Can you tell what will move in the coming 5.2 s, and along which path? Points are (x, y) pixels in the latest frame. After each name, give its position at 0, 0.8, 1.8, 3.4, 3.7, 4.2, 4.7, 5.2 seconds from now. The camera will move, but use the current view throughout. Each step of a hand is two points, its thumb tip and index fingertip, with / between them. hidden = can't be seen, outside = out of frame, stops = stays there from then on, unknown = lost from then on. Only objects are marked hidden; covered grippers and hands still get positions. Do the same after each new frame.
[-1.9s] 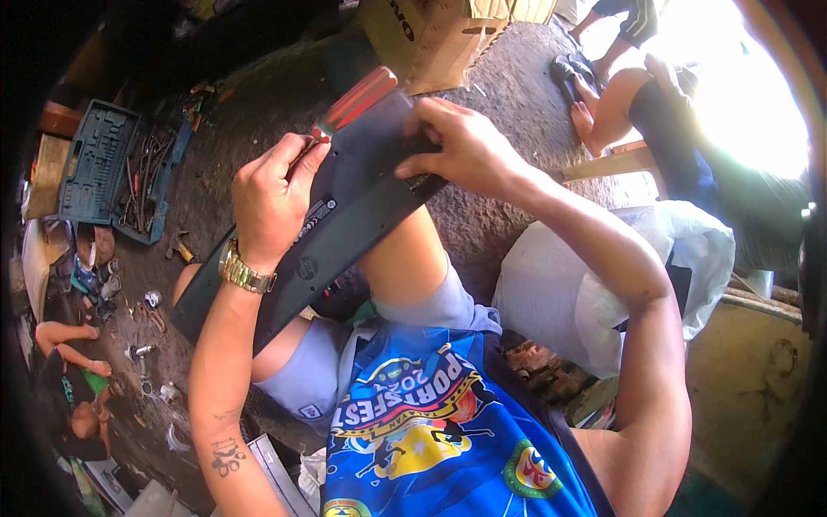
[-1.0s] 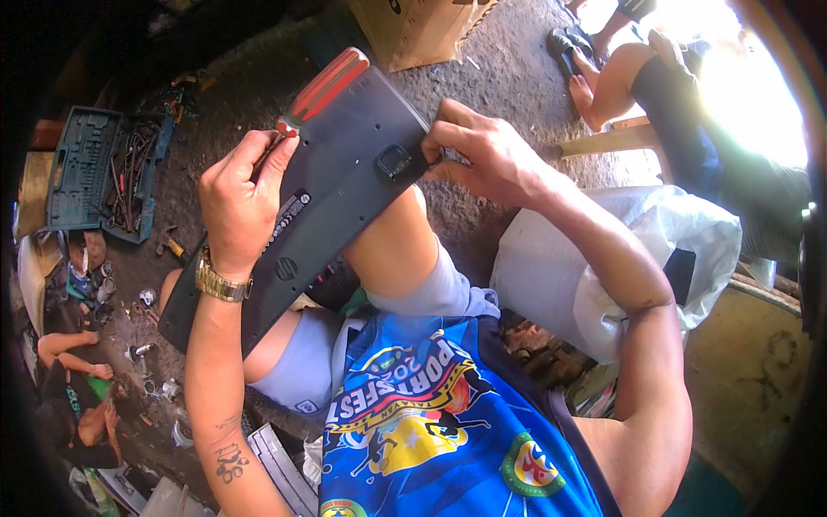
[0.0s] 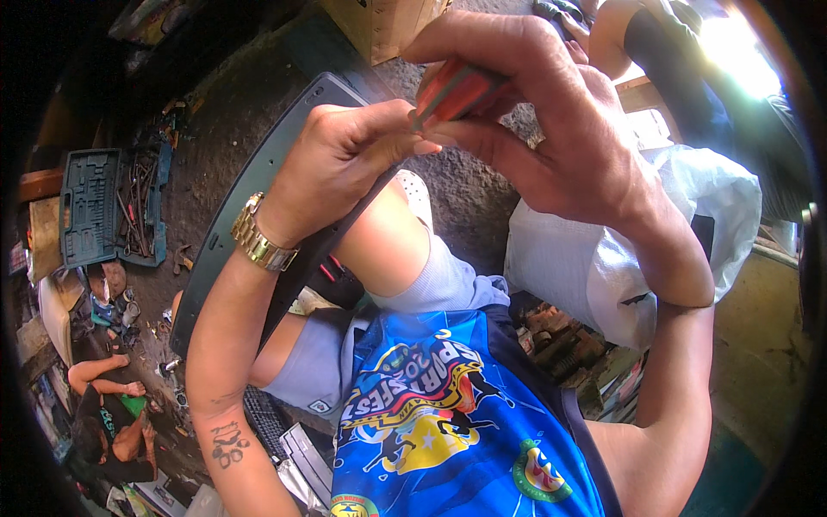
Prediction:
black HP keyboard: (274, 213) (274, 223) (295, 249) (288, 248) (285, 253) (304, 239) (297, 237) (260, 284)
red-handled screwdriver: (424, 114) (411, 139) (431, 110) (528, 256) (518, 183) (531, 307) (466, 291) (442, 280)
left hand: (424, 145)/(425, 137) (414, 155)/(402, 134) (431, 141)/(428, 108) (301, 311)/(227, 249) (245, 298)/(180, 254) (196, 344)/(185, 330) (196, 342)/(183, 329) (332, 388)/(303, 360)
right hand: (434, 120)/(428, 41) (477, 170)/(503, 103) (494, 143)/(470, 88) (431, 263)/(435, 242) (469, 232)/(473, 220) (436, 331)/(435, 298) (380, 320)/(389, 300) (467, 334)/(455, 294)

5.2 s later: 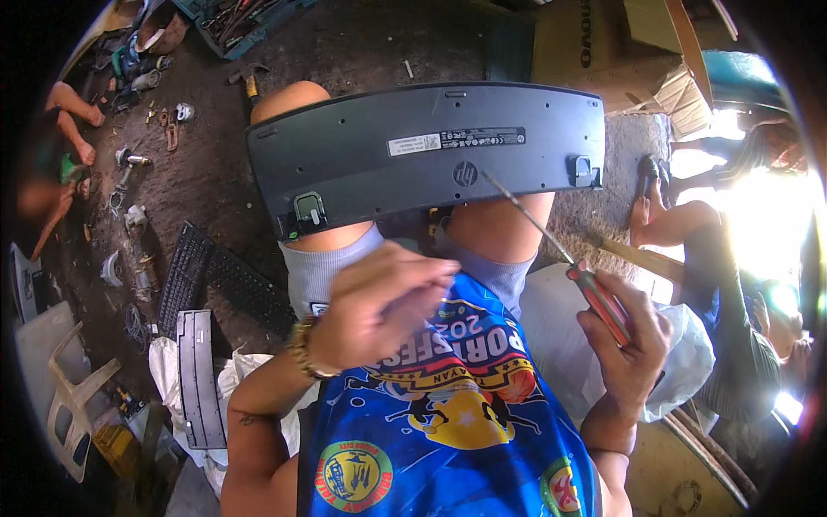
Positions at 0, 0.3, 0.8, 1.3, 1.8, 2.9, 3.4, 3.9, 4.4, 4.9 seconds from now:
black HP keyboard: (439, 151) (439, 151) (439, 151) (433, 145) (447, 147) (339, 103) (411, 133) (423, 137) (345, 138) (364, 138)
red-handled screwdriver: (578, 271) (559, 271) (518, 251) (538, 233) (576, 249) (491, 135) (509, 135) stops
claw hammer with yellow and black handle: hidden hidden hidden hidden hidden (421, 172) (421, 172) (426, 177) (424, 183) (454, 133)
left hand: (427, 293)/(439, 246) (502, 302)/(503, 216) (486, 285)/(495, 226) (499, 231)/(514, 204) (464, 236)/(482, 162) (338, 118)/(354, 133) (401, 155)/(417, 167) (419, 160)/(403, 151) (331, 147)/(325, 128) (366, 141)/(361, 134)
right hand: (574, 316)/(598, 283) (572, 322)/(596, 302) (540, 296)/(549, 267) (559, 302)/(550, 245) (630, 300)/(629, 262) (499, 131)/(494, 131) (429, 175)/(412, 179) (397, 179)/(397, 167) (418, 195)/(432, 189) (437, 150)/(444, 157)

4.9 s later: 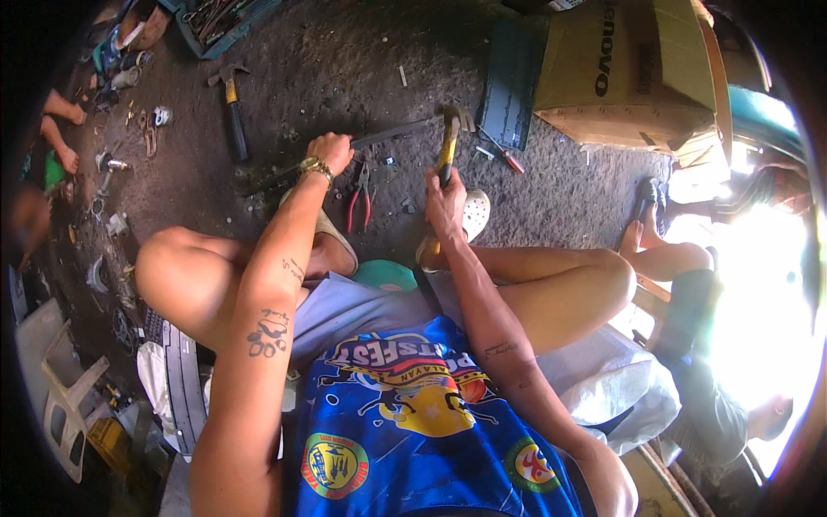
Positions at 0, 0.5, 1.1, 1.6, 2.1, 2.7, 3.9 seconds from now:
claw hammer with yellow and black handle: (447, 153) (450, 149) (460, 161) (450, 140) (441, 143) (442, 152) (397, 171)
left hand: (352, 152)/(348, 143) (349, 149)/(352, 148) (348, 146)/(349, 145) (344, 140)/(341, 137) (343, 138)/(343, 136) (343, 136)/(342, 134) (344, 151)/(338, 147)
right hand: (427, 173)/(434, 179) (431, 167)/(440, 172) (435, 178)/(442, 176) (429, 162)/(435, 157) (432, 148)/(434, 148) (428, 162)/(436, 167) (396, 187)/(405, 182)

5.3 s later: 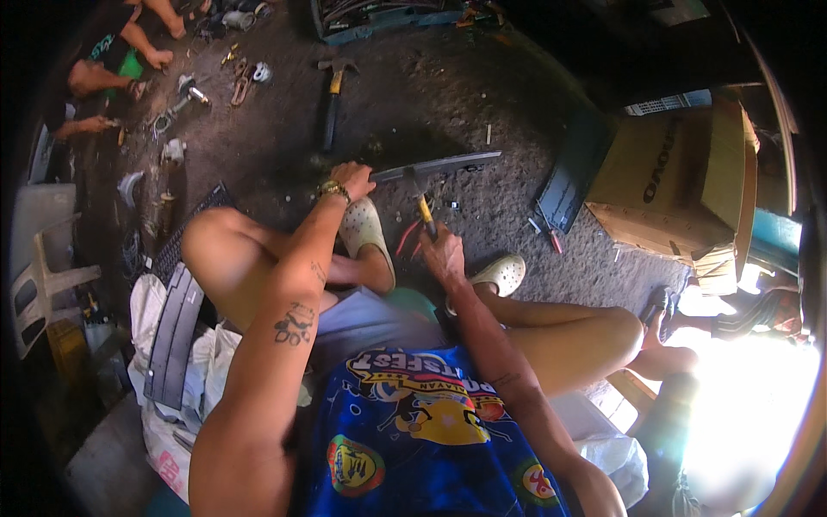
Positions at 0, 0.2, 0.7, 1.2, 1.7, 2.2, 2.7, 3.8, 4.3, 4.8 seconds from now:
black HP keyboard: (394, 173) (397, 175) (400, 160) (416, 183) (417, 188) (423, 193) (425, 188) (433, 187) (431, 193) (441, 192)
red-handled screwdriver: (552, 233) (552, 233) (552, 233) (550, 230) (497, 213) (431, 227) (427, 223) (452, 192) (461, 201) (449, 201)
left hand: (373, 186)/(366, 177) (375, 186)/(369, 176) (373, 177)/(367, 165) (408, 207)/(403, 211) (412, 226)/(394, 223) (420, 222)/(396, 224) (421, 221)/(393, 217) (433, 222)/(405, 216) (432, 221)/(407, 218) (439, 228)/(413, 216)
right hand: (421, 230)/(430, 229) (412, 231)/(420, 228) (419, 246)/(431, 246) (531, 235)/(549, 228) (483, 231)/(485, 217) (425, 251)/(426, 228) (416, 242)/(423, 221) (431, 211)/(438, 200) (439, 208)/(439, 202) (442, 216)/(447, 210)

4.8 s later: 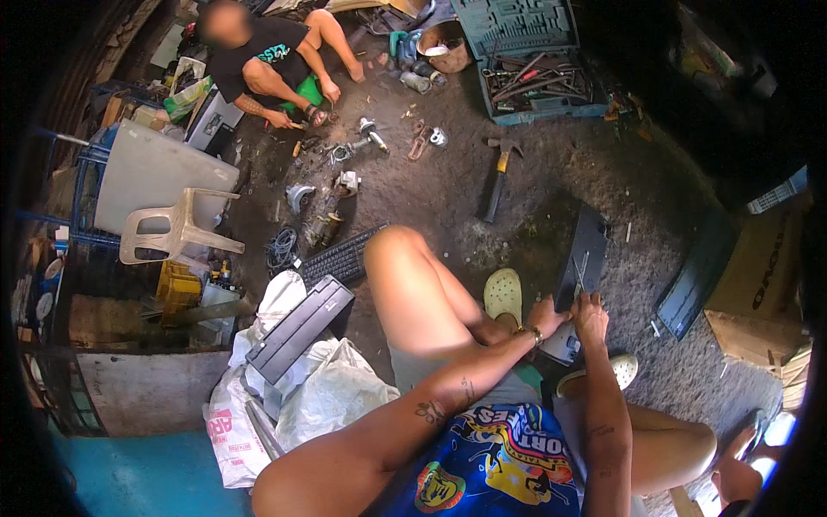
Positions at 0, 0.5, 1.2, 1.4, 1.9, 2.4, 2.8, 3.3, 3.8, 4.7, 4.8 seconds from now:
black HP keyboard: (579, 282) (579, 278) (569, 281) (569, 281) (565, 298) (566, 294) (565, 296) (567, 297) (567, 295) (575, 292) (573, 291)
red-handled screwdriver: (583, 290) (588, 286) (587, 273) (580, 274) (617, 257) (578, 292) (593, 277) (578, 295) (570, 293) (576, 288) (574, 284)
left hand: (570, 315)/(550, 300) (571, 312)/(552, 298) (560, 302)/(551, 298) (562, 302)/(552, 300) (555, 323)/(544, 313) (556, 317)/(552, 312) (553, 319)/(546, 312) (559, 319)/(552, 316) (555, 317)/(550, 309) (566, 322)/(546, 306) (565, 322)/(544, 307)
right hand: (575, 305)/(581, 301) (579, 303)/(585, 299) (576, 283)/(578, 274) (570, 288)/(573, 280) (601, 260)/(605, 252) (567, 306)/(571, 298) (583, 287)/(586, 284) (572, 307)/(570, 301) (571, 305)/(569, 300) (574, 302)/(576, 295) (573, 301)/(575, 294)

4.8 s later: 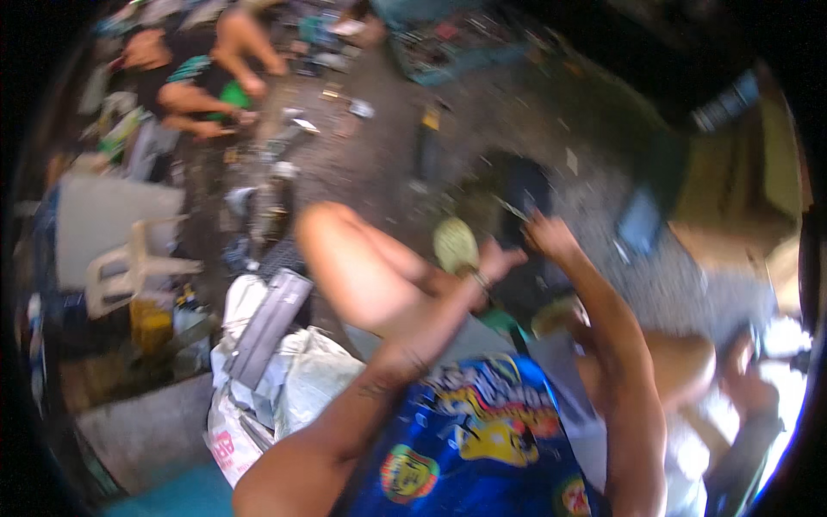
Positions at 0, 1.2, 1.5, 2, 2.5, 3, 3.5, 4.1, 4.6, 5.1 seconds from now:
black HP keyboard: (527, 226) (528, 223) (536, 218) (549, 199) (544, 232) (548, 247) (574, 246) (563, 268) stops
red-handled screwdriver: (527, 220) (540, 190) (558, 157) (633, 54) hidden (799, 251) hidden (665, 291) (651, 246) (639, 251)
black and white label sticker: hidden (525, 204) (536, 179) (587, 48) hidden hidden hidden hidden hidden hidden
left hand: (526, 258)/(502, 249) (516, 247)/(512, 242) (519, 253)/(508, 245) (520, 250)/(513, 233) (486, 290)/(488, 264) (491, 295)/(492, 275) (464, 275)/(478, 233) (518, 171)/(527, 141) (628, 258)/(639, 247) (625, 262)/(642, 251)
right hand: (530, 237)/(531, 229) (529, 201)/(530, 198) (544, 162)/(545, 158) (613, 37)/(615, 35) unknown

